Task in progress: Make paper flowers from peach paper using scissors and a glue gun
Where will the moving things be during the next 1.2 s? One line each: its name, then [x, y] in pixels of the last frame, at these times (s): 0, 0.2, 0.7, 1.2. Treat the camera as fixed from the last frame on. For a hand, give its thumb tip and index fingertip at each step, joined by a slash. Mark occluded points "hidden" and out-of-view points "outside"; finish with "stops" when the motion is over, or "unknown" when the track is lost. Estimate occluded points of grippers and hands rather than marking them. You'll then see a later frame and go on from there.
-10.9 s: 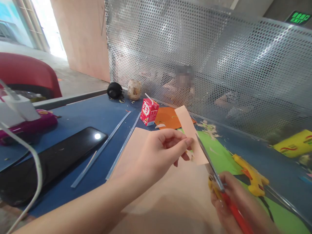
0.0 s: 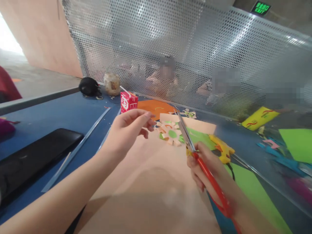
red and yellow scissors: [194, 155] [201, 150] [201, 146] [190, 155]
peach paper strip: [188, 124] [194, 117] [193, 113] [177, 120]
left hand: [152, 114]/[154, 119] [148, 113]/[150, 117] [151, 116]/[149, 120] [157, 120]/[158, 119]
right hand: [182, 155]/[192, 160] [189, 146]/[198, 153] [188, 144]/[198, 148] [178, 149]/[185, 152]

